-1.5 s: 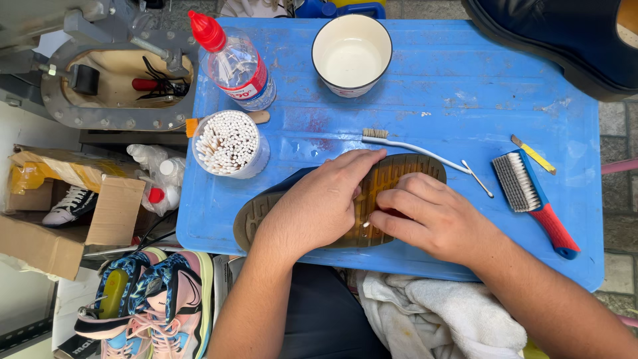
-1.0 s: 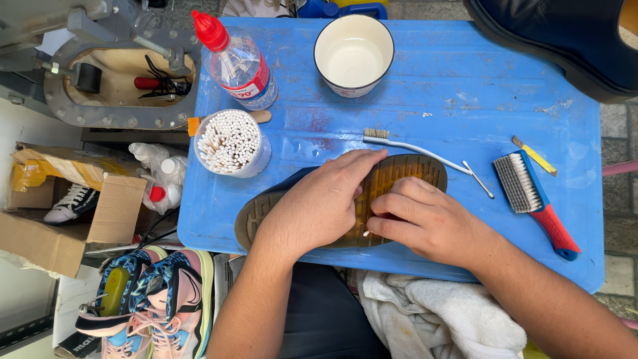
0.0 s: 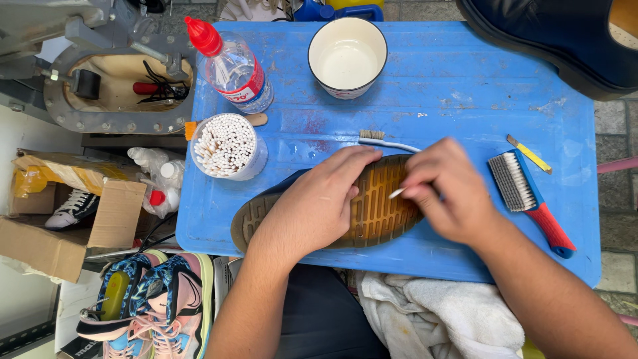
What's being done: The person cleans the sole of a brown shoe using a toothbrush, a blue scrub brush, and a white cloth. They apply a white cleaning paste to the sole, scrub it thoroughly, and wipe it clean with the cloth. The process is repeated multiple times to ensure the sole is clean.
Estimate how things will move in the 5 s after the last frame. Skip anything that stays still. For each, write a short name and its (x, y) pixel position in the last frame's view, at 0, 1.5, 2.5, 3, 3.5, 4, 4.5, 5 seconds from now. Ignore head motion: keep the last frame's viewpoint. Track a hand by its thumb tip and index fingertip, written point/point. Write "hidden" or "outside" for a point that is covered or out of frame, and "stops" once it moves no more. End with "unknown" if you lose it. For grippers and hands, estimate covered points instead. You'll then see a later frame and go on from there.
dark shoe with brown rubber sole: (337, 203) (351, 214) (342, 217) (353, 221) (360, 224) (353, 229) (345, 227) (336, 217)
cotton swab: (405, 188) (456, 142) (463, 159) stops
left hand: (351, 190)/(376, 151) (433, 248)/(398, 149) (305, 241)/(286, 236) (319, 261)/(249, 208) (340, 223)/(271, 150) (382, 244)/(387, 127) (376, 246)/(385, 161) (378, 235)/(339, 165)
right hand: (404, 188)/(410, 184) (444, 142)/(457, 141) (412, 171)/(408, 162) (416, 199)/(412, 170) (413, 287)/(393, 202) (418, 265)/(413, 254) (449, 245)/(460, 254) (547, 238)/(574, 212)

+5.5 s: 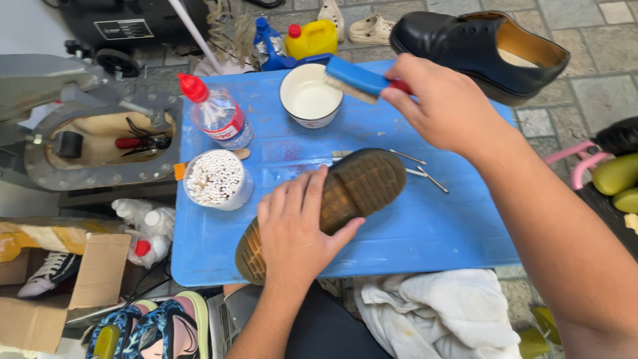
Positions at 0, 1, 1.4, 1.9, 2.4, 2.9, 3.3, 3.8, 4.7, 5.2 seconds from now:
blue scrub brush with red handle: (377, 85) (335, 90) (356, 92) (403, 188) (395, 205) (408, 200) (393, 193) (392, 200) (383, 187) (401, 172)
right hand: (387, 99)/(395, 80) (332, 93)/(343, 82) (371, 84)/(371, 97) (400, 210)/(404, 181) (393, 222)/(398, 196) (417, 224)/(412, 193) (392, 209)/(399, 184) (390, 215)/(397, 192) (380, 199)/(388, 178) (393, 186)/(407, 174)

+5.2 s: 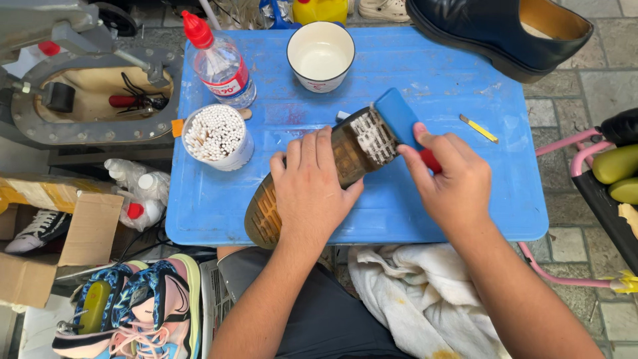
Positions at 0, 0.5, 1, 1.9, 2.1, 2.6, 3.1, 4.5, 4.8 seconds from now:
blue scrub brush with red handle: (412, 137) (420, 133) (425, 124) (408, 163) (399, 142) (396, 148) (382, 147) (417, 161) (397, 172)
right hand: (402, 151)/(417, 138) (408, 146)/(425, 139) (414, 138)/(431, 126) (400, 174)/(413, 153) (391, 156)/(402, 135) (389, 163)/(402, 143) (381, 164)/(391, 139) (409, 173)/(420, 149) (396, 182)/(404, 157)

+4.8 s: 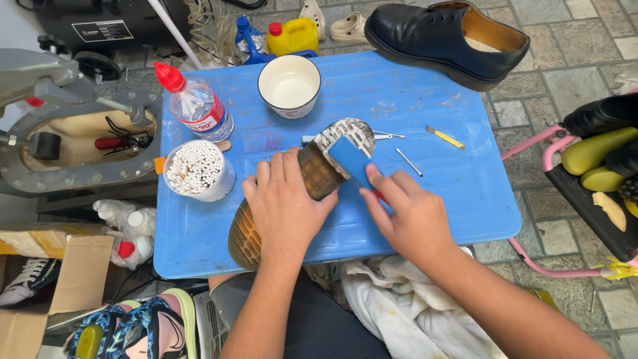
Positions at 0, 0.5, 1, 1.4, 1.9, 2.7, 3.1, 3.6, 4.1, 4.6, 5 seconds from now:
blue scrub brush with red handle: (366, 179) (382, 166) (383, 153) (382, 150) (378, 156) (384, 166) (376, 174) (394, 164) (382, 165) (379, 175) (378, 187)
right hand: (366, 189)/(370, 165) (377, 179)/(385, 156) (381, 168)/(390, 149) (375, 166)/(385, 145) (373, 171)/(381, 149) (377, 178)/(385, 156) (374, 187)/(380, 165) (387, 177)/(396, 159) (376, 177)/(382, 155) (375, 186)/(381, 165) (371, 196)/(378, 174)

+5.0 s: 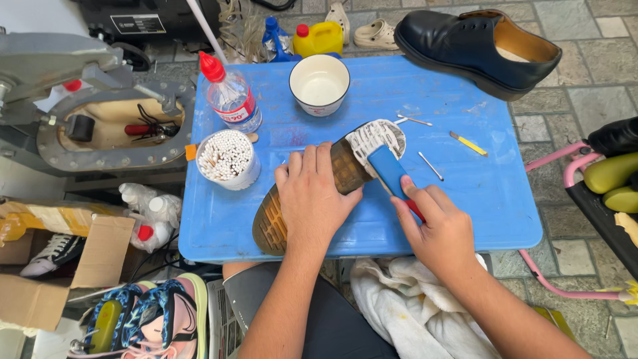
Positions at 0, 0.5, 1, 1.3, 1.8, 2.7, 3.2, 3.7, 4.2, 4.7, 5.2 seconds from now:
blue scrub brush with red handle: (401, 188) (392, 191) (388, 188) (389, 148) (395, 157) (394, 158) (397, 167) (392, 170) (391, 181) (399, 191) (398, 192)
right hand: (392, 196)/(401, 175) (387, 202)/(394, 180) (386, 201)/(392, 179) (384, 163)/(390, 143) (393, 170)/(400, 149) (387, 169)/(396, 150) (392, 180)/(400, 157) (386, 182)/(396, 161) (386, 195)/(393, 173) (390, 201)/(399, 183) (390, 199)/(398, 178)

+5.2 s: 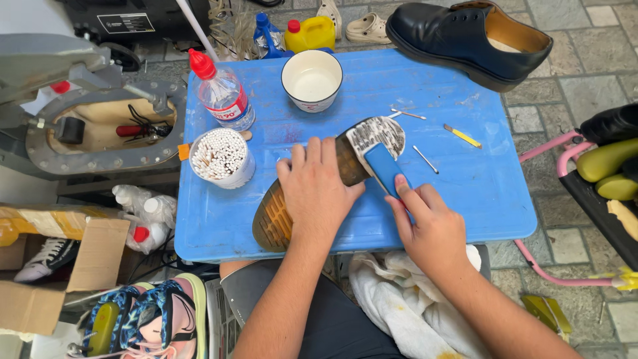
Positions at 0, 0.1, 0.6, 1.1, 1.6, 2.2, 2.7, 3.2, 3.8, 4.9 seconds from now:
blue scrub brush with red handle: (396, 187) (388, 168) (396, 185) (395, 187) (407, 167) (405, 161) (412, 172) (409, 175) (406, 172) (392, 180)
right hand: (387, 194)/(395, 173) (383, 185)/(391, 165) (389, 197)/(397, 177) (386, 196)/(393, 177) (399, 174)/(408, 152) (398, 173)/(409, 151) (406, 184)/(416, 166) (401, 186)/(412, 167) (396, 184)/(407, 165) (386, 191)/(395, 173)

